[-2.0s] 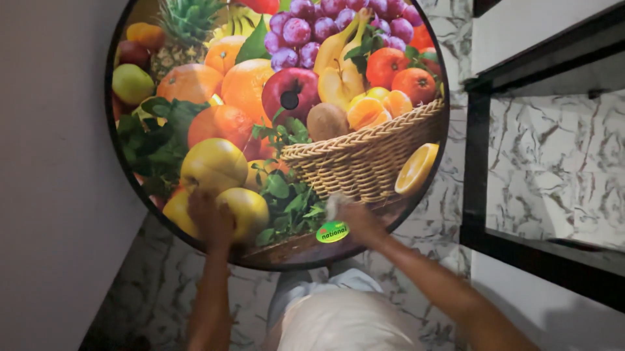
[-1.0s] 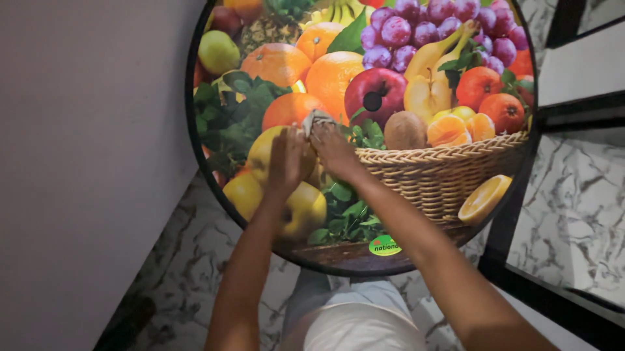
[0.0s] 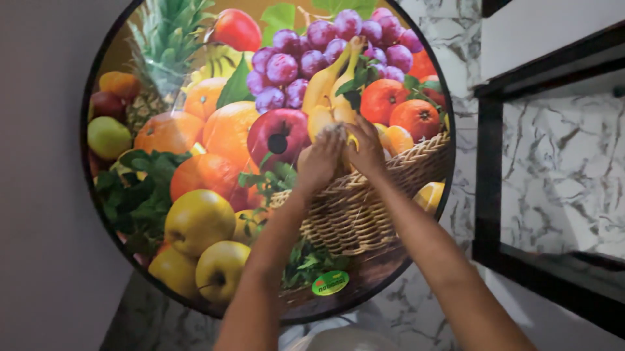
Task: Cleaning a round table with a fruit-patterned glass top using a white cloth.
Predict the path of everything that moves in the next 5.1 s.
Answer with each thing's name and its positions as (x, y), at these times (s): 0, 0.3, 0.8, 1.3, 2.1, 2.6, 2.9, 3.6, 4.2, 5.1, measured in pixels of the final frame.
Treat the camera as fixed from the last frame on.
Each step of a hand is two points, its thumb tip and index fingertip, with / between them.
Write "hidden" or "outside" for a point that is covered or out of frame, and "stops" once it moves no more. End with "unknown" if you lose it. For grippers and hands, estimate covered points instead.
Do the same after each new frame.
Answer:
small white cloth: (335, 134) (335, 90) (388, 76) (352, 43) (266, 42) outside outside (240, 53) (236, 82) (315, 68)
left hand: (333, 153)/(334, 131) (338, 116)/(340, 95) (382, 103)/(394, 80) (339, 77)/(334, 48) (239, 88)/(236, 61) (241, 77)/(235, 60) (243, 75)/(234, 59) (235, 94)/(230, 66) (209, 137)/(204, 117) (218, 160)/(213, 141)
right hand: (351, 143)/(346, 124) (391, 128)/(387, 110) (418, 111)/(415, 97) (348, 80)/(350, 50) (272, 67)/(260, 58) outside outside (254, 70)/(243, 62) (244, 109)/(235, 98) (310, 97)/(303, 67)

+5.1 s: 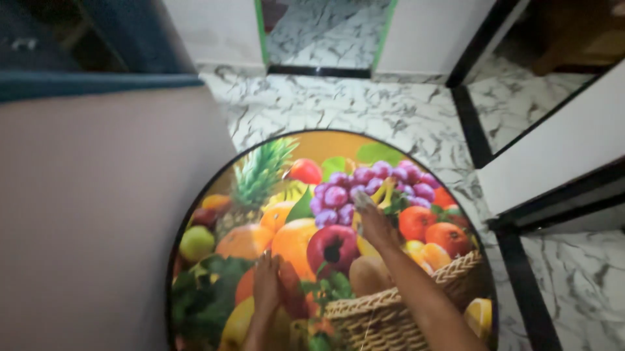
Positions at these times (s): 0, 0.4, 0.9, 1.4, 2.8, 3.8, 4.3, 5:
small white cloth: (362, 201) (366, 224) (449, 199) (406, 177) (269, 151) (357, 146) (241, 199) (255, 227)
left hand: (277, 271)/(276, 253) (337, 248)/(340, 231) (362, 235)/(360, 214) (332, 222)/(324, 206) (265, 206)/(257, 200) (278, 213)/(259, 196) (225, 267)/(202, 258) (244, 269)/(238, 257)
right hand: (358, 221)/(354, 200) (372, 244)/(367, 235) (444, 216)/(444, 203) (401, 189)/(399, 181) (273, 161)/(268, 156) (362, 156)/(358, 150) (249, 213)/(239, 202) (263, 236)/(259, 235)

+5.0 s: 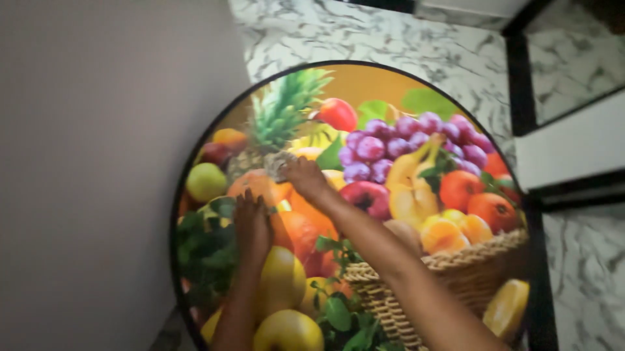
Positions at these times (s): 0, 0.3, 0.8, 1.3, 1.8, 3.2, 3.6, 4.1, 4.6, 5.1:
small white cloth: (279, 166) (374, 145) (459, 136) (502, 177) (405, 194) (438, 328) (525, 278) (537, 236) (529, 226) (530, 228)
round fruit-patterned table: (362, 206) (362, 206) (362, 206) (362, 206) (362, 206) (362, 206) (385, 204) (374, 206) (368, 211) (370, 207)
left hand: (265, 210)/(259, 196) (333, 191)/(329, 174) (418, 181)/(418, 160) (420, 195)/(424, 175) (386, 216)/(388, 197) (242, 307)/(229, 288) (225, 311)/(225, 291) (225, 296)/(217, 310) (192, 315)/(193, 331) (189, 313)/(198, 318)
right hand: (288, 177)/(283, 175) (378, 155)/(374, 150) (465, 147)/(458, 138) (508, 193)/(499, 183) (409, 209)/(400, 199) (455, 347)/(450, 334) (541, 288)/(549, 286) (548, 213)/(530, 212) (538, 205)/(524, 215) (535, 208)/(530, 214)

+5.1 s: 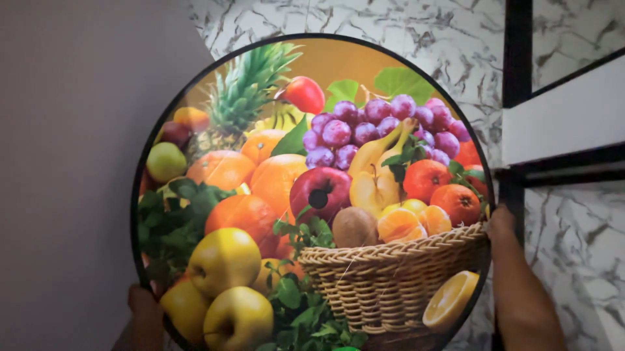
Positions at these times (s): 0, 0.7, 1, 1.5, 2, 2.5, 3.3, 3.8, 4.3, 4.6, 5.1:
small white cloth: (487, 224) (492, 213) (496, 221) (498, 221) (478, 164) (318, 180) (309, 158) (258, 159) (211, 141) (198, 182) (198, 177)
round fruit-patterned table: (318, 199) (317, 199) (319, 198) (321, 204) (313, 188) stops
left hand: (142, 290)/(151, 295) (136, 283)/(149, 283) (136, 284)/(149, 282) (143, 287)/(155, 285) (163, 236)/(150, 230) (286, 180)/(283, 165) (282, 182)/(279, 166) (207, 187)/(202, 172) (190, 199)/(188, 187) (196, 199)/(193, 186) (200, 198)/(198, 187)
right hand: (494, 205)/(490, 210) (502, 199)/(495, 199) (501, 199)/(494, 202) (505, 204)/(496, 205) (483, 149)/(490, 157) (321, 191)/(314, 174) (308, 160)/(301, 151) (256, 169)/(255, 159) (217, 144)/(212, 137) (211, 189)/(201, 185) (207, 185)/(199, 178)

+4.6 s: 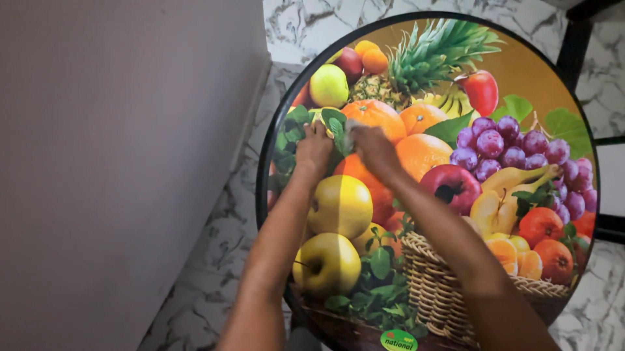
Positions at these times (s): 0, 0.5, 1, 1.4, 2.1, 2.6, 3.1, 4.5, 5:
small white cloth: (351, 134) (356, 130) (376, 115) (345, 138) (387, 146) (361, 164) (340, 100) (376, 284) (399, 289)
left hand: (323, 144)/(324, 130) (326, 146)/(326, 133) (326, 143)/(324, 132) (325, 145)/(324, 135) (326, 144)/(327, 135) (327, 145)/(328, 135) (319, 137)/(318, 129) (360, 262)/(371, 248) unknown
right hand: (359, 147)/(353, 138) (361, 142)/(357, 131) (379, 121)/(375, 118) (350, 150)/(346, 143) (388, 159)/(382, 155) (360, 179)/(353, 173) (334, 112)/(329, 103) (358, 307)/(363, 299) (350, 296)/(356, 287)

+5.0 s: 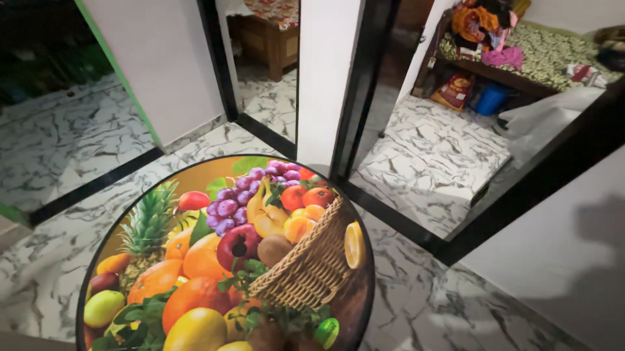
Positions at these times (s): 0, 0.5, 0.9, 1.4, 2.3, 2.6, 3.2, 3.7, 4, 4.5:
small white cloth: (296, 315) (305, 296) (317, 260) (345, 221) (314, 214) (306, 181) (267, 171) (317, 182) (337, 216) (291, 284)
right hand: outside (306, 319)/(302, 313) (316, 265)/(312, 259) (348, 230)/(342, 225) (316, 218)/(312, 216) (305, 187)/(301, 183) (270, 177)/(268, 176) (318, 183)/(319, 181) (338, 218)/(336, 216) (295, 263)/(291, 259)

